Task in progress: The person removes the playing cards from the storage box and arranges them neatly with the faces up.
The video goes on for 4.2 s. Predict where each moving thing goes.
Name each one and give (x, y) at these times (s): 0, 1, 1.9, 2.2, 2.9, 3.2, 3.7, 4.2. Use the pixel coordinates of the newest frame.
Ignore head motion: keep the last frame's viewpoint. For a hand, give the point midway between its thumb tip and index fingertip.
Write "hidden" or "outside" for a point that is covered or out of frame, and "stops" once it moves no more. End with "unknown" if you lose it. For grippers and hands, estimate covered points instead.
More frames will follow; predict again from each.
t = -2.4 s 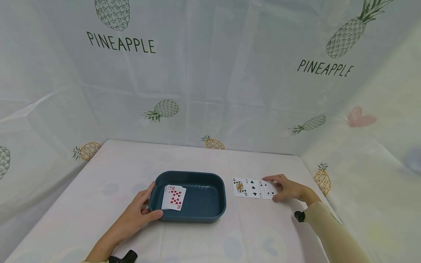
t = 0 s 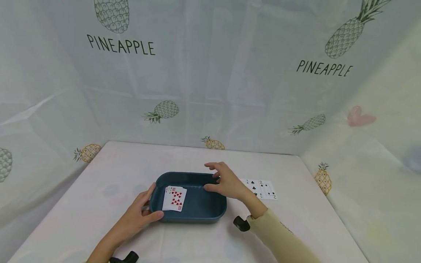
ten of hearts playing card: (176, 199) (176, 199) (176, 198) (177, 198) (178, 198) (180, 199) (184, 199) (188, 195)
right hand: (205, 178) (179, 193) (178, 200) (178, 201) (179, 201) (181, 201) (183, 201) (188, 198)

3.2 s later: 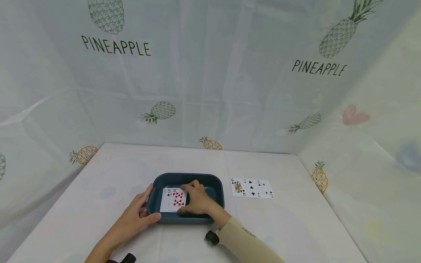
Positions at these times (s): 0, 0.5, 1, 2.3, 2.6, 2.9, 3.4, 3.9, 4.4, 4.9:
ten of hearts playing card: (177, 199) (181, 200) (185, 195) (256, 179) (270, 183) (277, 186) (281, 190) stops
right hand: (178, 202) (180, 202) (185, 198) (258, 182) (274, 186) (281, 189) (285, 194) stops

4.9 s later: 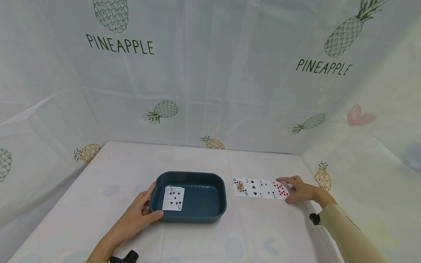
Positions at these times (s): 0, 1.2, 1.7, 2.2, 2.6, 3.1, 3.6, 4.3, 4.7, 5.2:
right hand: (285, 194) (285, 193) (261, 179) (216, 175) (190, 181) (181, 188) (177, 196) (179, 200) stops

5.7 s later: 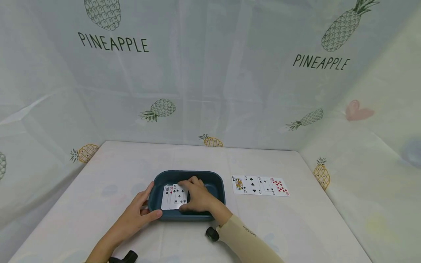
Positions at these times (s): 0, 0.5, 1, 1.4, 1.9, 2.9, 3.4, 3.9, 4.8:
five of spades playing card: (180, 197) (178, 195) (179, 197) (181, 195) (196, 188) (265, 182) (290, 186) stops
right hand: (178, 199) (178, 198) (178, 199) (181, 199) (196, 190) (268, 185) (293, 189) (298, 193) (296, 192)

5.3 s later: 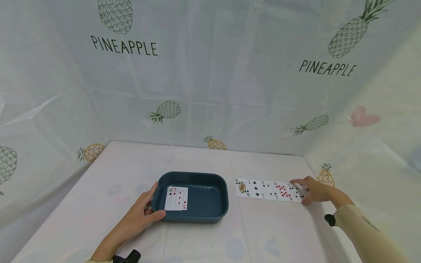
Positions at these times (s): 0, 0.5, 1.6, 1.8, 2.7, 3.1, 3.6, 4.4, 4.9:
right hand: (300, 196) (290, 185) (208, 175) (198, 179) (184, 190) (181, 197) (182, 201) stops

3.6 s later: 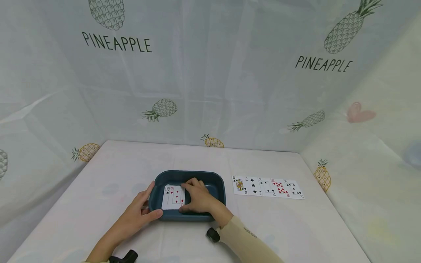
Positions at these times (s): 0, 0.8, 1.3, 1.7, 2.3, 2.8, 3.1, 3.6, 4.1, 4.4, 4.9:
three of diamonds playing card: (177, 197) (177, 197) (180, 198) (181, 198) (181, 195) (197, 190) (212, 187) (237, 196) (244, 207) stops
right hand: (179, 200) (178, 199) (179, 200) (179, 200) (181, 197) (198, 192) (214, 190) (240, 199) (246, 210) stops

